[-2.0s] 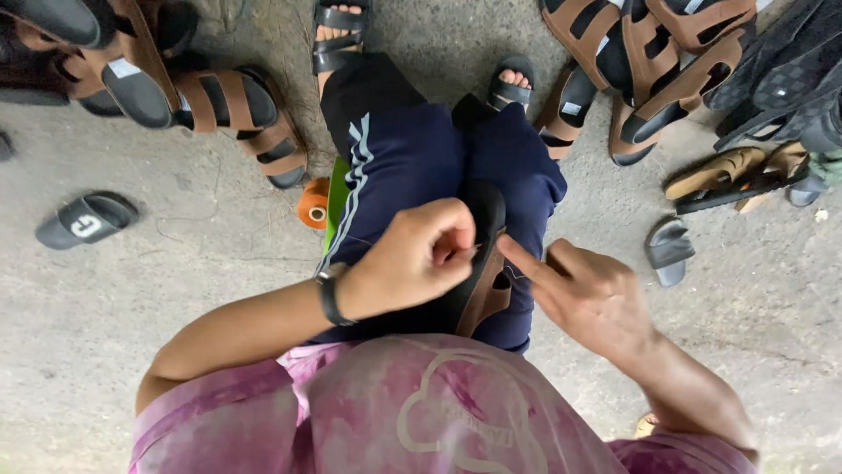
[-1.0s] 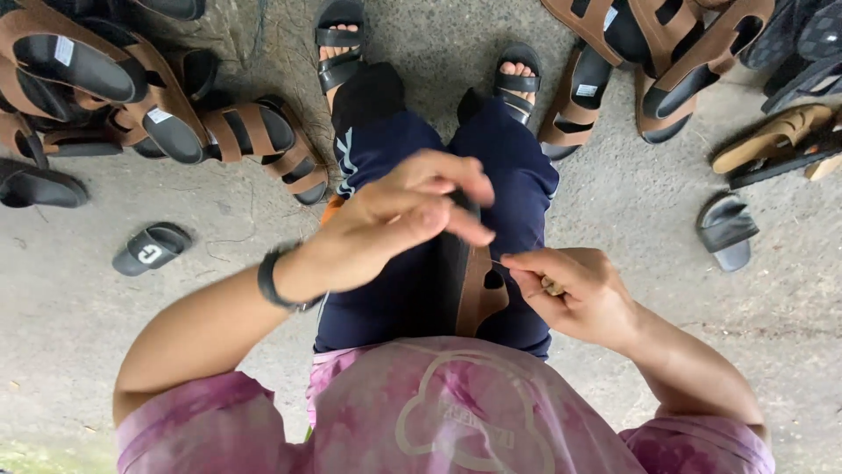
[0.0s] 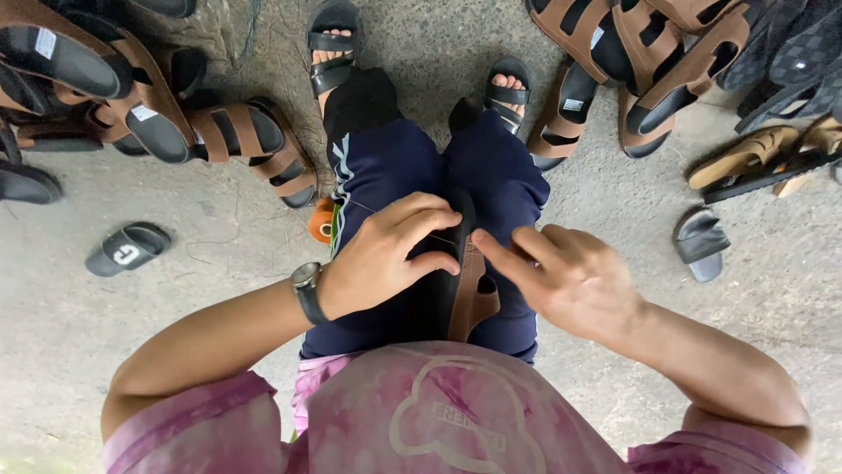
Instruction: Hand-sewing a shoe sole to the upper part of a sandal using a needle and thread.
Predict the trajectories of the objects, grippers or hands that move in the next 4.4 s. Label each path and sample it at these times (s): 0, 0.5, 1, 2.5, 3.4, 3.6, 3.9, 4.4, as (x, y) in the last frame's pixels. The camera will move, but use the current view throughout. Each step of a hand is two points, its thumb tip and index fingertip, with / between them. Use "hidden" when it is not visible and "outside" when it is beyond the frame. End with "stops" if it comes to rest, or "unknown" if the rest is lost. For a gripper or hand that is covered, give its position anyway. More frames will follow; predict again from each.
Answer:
brown sandal with black sole: (467, 270) (447, 271) (463, 271) (468, 262) (413, 262) (415, 274) (410, 274) (418, 274)
sewing awl with wooden handle: (516, 252) (480, 245) (533, 280) (522, 224) (484, 237) (475, 240) (472, 237) (523, 260)
orange sewing thread: (445, 241) (440, 243) (495, 252) (443, 230) (439, 232) (438, 232) (444, 249) (358, 244)
left hand: (463, 260)/(459, 219) (424, 259)/(437, 250) (473, 259)/(486, 266) (451, 248)/(447, 191) (427, 278)/(428, 278) (433, 245)/(430, 235) (444, 264)/(431, 233) (462, 258)/(462, 272)
right hand: (524, 246)/(474, 230) (483, 255)/(480, 234) (554, 288)/(508, 280) (525, 224)/(484, 220) (496, 241)/(487, 224) (483, 243)/(477, 226) (493, 237)/(466, 231) (528, 272)/(491, 270)

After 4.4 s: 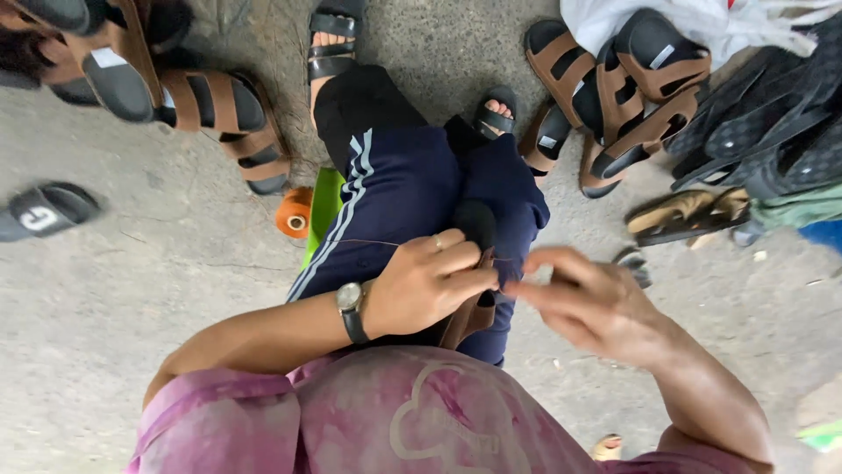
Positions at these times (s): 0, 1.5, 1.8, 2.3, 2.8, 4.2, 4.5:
brown sandal with black sole: (475, 279) (499, 279) (504, 300) (513, 312) (502, 297) (479, 297) (473, 309)
sewing awl with wooden handle: (542, 278) (539, 246) (550, 260) (539, 277) hidden hidden (550, 280)
orange sewing thread: (382, 244) (482, 198) (436, 205) (474, 253) (478, 249) (502, 248) (510, 245)
left hand: (488, 270)/(484, 283) (470, 46)/(436, 115) (392, 117)/(371, 143) (486, 297)/(493, 235) (482, 285)/(499, 230) (489, 294)/(493, 235) (493, 298)/(499, 241)
right hand: (544, 289)/(512, 284) (501, 241)/(488, 244) (517, 253)/(506, 238) (539, 280)/(505, 265) (547, 284)/(500, 251) (509, 317)/(483, 308) (518, 273)/(530, 262)

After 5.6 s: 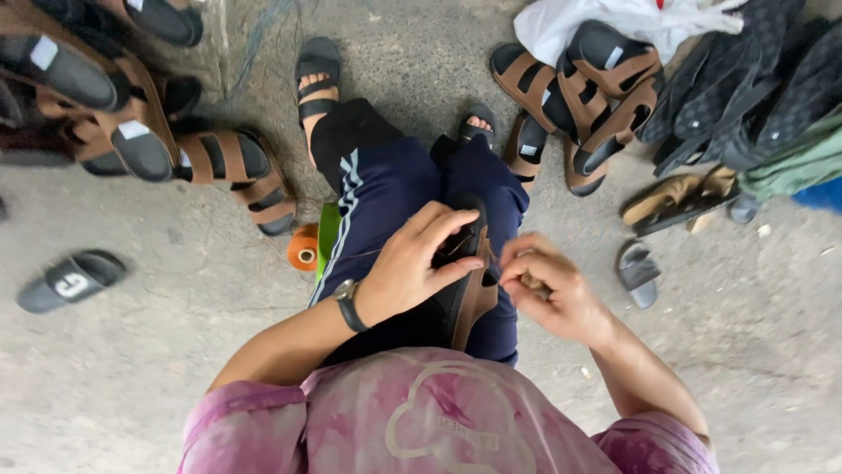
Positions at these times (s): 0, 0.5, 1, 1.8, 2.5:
brown sandal with black sole: (470, 276) (504, 289) (462, 281) (465, 260) (480, 279)
sewing awl with wooden handle: (534, 283) (526, 294) (491, 299) (505, 268) (583, 244)
orange sewing thread: (471, 237) (459, 242) (419, 227) (429, 231) (506, 270)
left hand: (479, 259)/(478, 215) (474, 254)/(458, 237) (354, 187)/(354, 167) (439, 251)/(408, 231) (462, 262)/(456, 209)
right hand: (509, 276)/(502, 276) (495, 283)/(491, 268) (460, 297)/(454, 277) (476, 274)/(460, 258) (560, 230)/(558, 228)

